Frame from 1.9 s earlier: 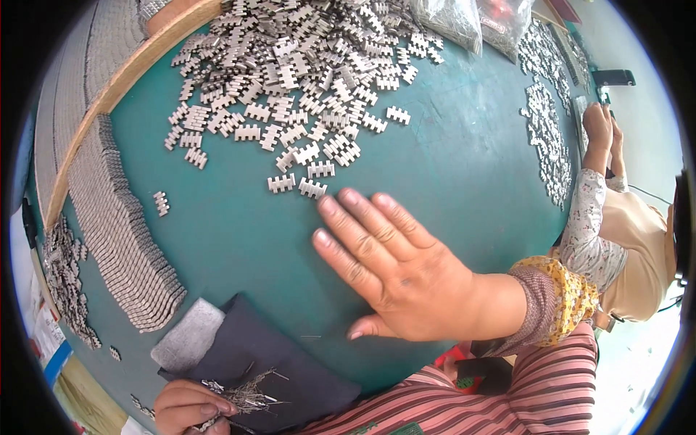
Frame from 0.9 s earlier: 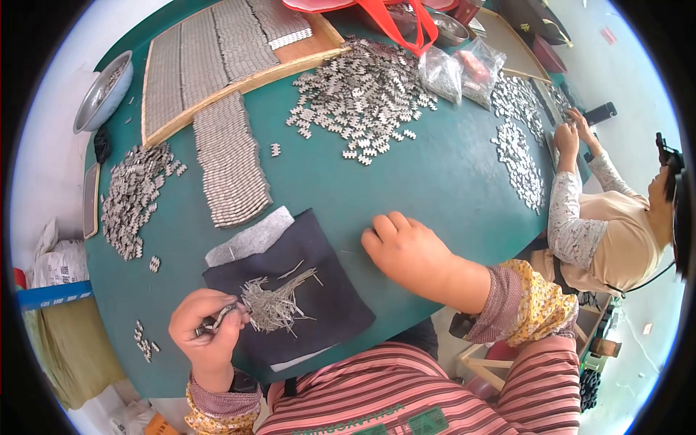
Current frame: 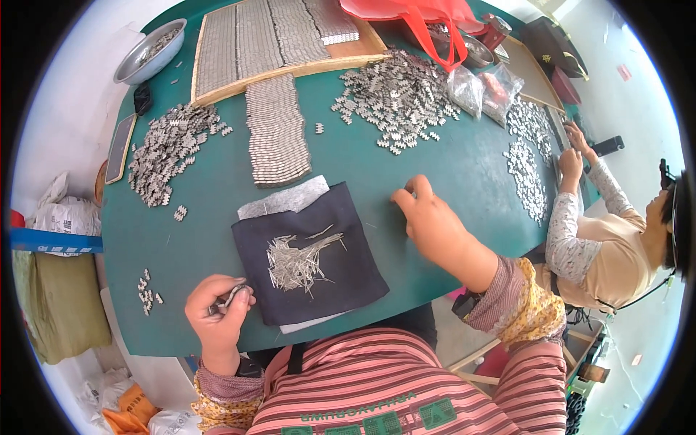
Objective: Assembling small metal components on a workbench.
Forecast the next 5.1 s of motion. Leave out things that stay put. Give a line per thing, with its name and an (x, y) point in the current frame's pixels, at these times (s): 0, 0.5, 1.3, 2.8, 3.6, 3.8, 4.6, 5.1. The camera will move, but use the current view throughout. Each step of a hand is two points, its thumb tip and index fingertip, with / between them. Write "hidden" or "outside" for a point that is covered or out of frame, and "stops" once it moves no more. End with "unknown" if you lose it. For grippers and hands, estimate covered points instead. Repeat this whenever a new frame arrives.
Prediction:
red tote bag with gold eagle print: (411, 15) (411, 15) (411, 15) (411, 15) (411, 15) (411, 15) outside outside
metal link watch band strip: (228, 298) (234, 294) (238, 275) (210, 274) hidden hidden hidden hidden
left hand: (243, 291)/(239, 283) (249, 285)/(246, 278) (252, 272)/(251, 266) (217, 267)/(217, 265) (217, 293)/(211, 301) (220, 283)/(220, 293) (216, 292)/(217, 301) (220, 281)/(223, 292)
right hand: (411, 219)/(400, 205) (318, 270)/(313, 228) (371, 194)/(393, 148) (466, 136)/(458, 132) (470, 50)/(471, 40) (476, 58)/(479, 52) outside (412, 28)/(414, 13)

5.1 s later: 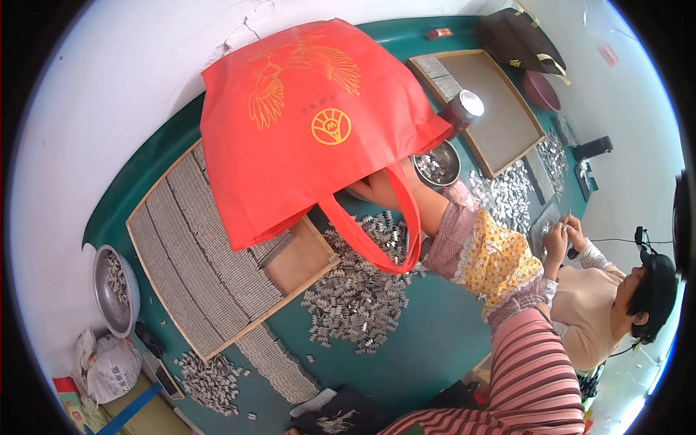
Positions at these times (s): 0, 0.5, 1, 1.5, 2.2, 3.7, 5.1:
red tote bag with gold eagle print: (313, 125) (309, 124) (313, 119) (314, 121) (320, 120) (343, 176) (343, 176)
right hand: (347, 180)/(343, 150) (356, 172)/(347, 147) (356, 164)/(352, 137) (362, 154)/(357, 131) (368, 147)/(362, 121) (425, 362)/(424, 354) (416, 226)/(419, 208)

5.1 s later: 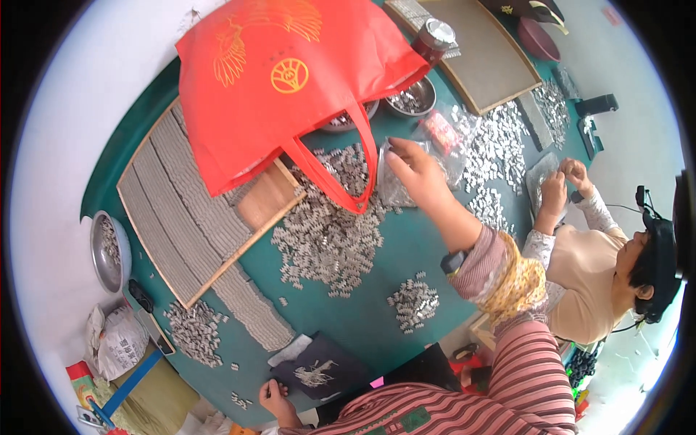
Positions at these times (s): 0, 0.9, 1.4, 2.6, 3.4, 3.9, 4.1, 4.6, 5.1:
red tote bag with gold eagle print: (288, 82) outside stops
handful of small metal links: hidden hidden (324, 97) (341, 89) (344, 81) (346, 77) (342, 80) (342, 76) (415, 182)
right hand: (387, 158)/(391, 141) (315, 59)/(320, 17) (322, 112)/(316, 87) (335, 97)/(331, 85) (330, 82)/(330, 80) (331, 80)/(331, 79) (329, 82)/(327, 82) (328, 77)/(326, 77) (405, 187)/(399, 183)

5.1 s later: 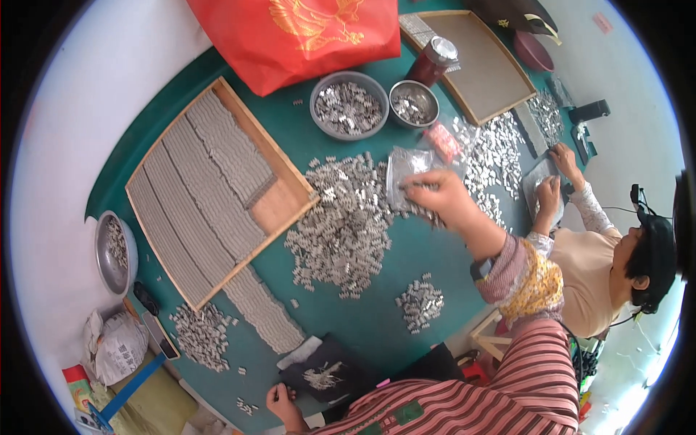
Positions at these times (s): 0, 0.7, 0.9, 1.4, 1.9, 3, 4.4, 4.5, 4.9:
metal link watch band strip: (275, 394) (278, 396) (282, 395) (272, 390) (274, 369) (329, 424) outside outside (345, 432)
handful of small metal links: (419, 187) (408, 323) (406, 316) (392, 303) hidden hidden hidden hidden hidden
left hand: (280, 384)/(282, 385) (280, 386)/(280, 385) (283, 385)/(282, 384) (277, 380)/(273, 378) (280, 362)/(282, 361) (334, 420)/(333, 416) outside outside (351, 426)/(345, 425)
right hand: (410, 192)/(404, 188) (402, 328)/(397, 322) (402, 320)/(396, 316) (388, 305)/(387, 299) (392, 304)/(394, 291) (381, 422)/(374, 423) outside outside (359, 417)/(349, 423)

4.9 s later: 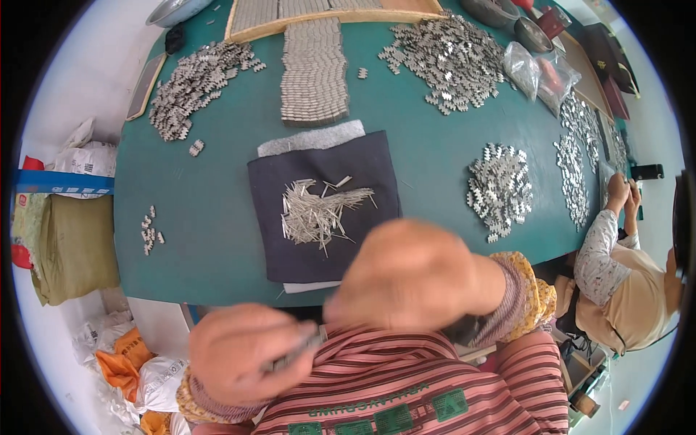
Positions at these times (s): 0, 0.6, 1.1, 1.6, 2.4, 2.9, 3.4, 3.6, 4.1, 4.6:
metal link watch band strip: (294, 352) (290, 284) (310, 261) (315, 265) (316, 266) (317, 271) (318, 277) (319, 280) (337, 315) (339, 318)
left hand: (314, 345)/(310, 328) (307, 278)/(305, 271) (325, 259)/(323, 251) (329, 264)/(324, 257) (332, 265)/(325, 260) (333, 269)/(328, 263) (334, 273)/(332, 268) (336, 279)/(327, 273) (344, 322)/(349, 303) (335, 327)/(341, 300)
right hand: (360, 316)/(337, 308) (332, 221)/(323, 213) (340, 241)/(339, 231) (341, 255)/(341, 244) (346, 254)/(343, 241) (349, 263)/(344, 249) (353, 264)/(352, 253) (355, 271)/(354, 259) (379, 297)/(377, 277) (385, 295)/(379, 278)

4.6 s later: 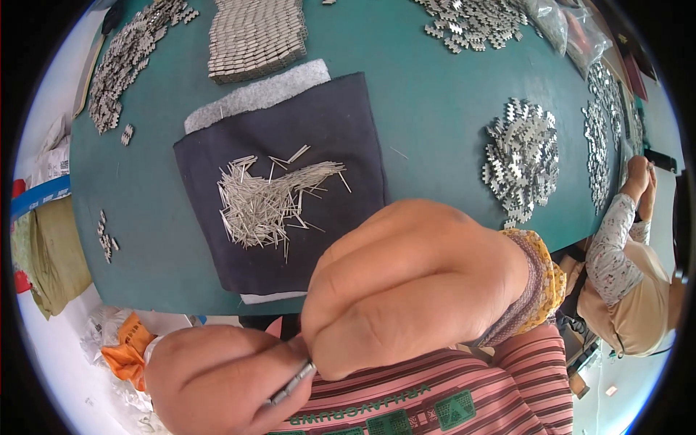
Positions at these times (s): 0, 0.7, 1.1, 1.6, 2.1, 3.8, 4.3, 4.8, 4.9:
metal link watch band strip: (293, 383) (245, 286) (226, 298) (270, 103) (272, 92) hidden hidden hidden hidden
stack of metal watch band strips: (257, 58) (257, 58) (257, 58) (257, 58) (257, 58) (258, 74) (257, 91) outside outside
left hand: (298, 369)/(298, 348) (277, 281)/(281, 263) (256, 296)/(262, 280) (229, 126)/(225, 107) (231, 116)/(226, 94) (244, 146)/(245, 77) (238, 164)/(238, 94) outside outside
right hand: (355, 361)/(346, 342) (305, 269)/(278, 267) (297, 302)/(265, 306) (336, 110)/(325, 91) (340, 94)/(326, 68) (310, 85)/(305, 66) (301, 115)/(286, 71) outside outside

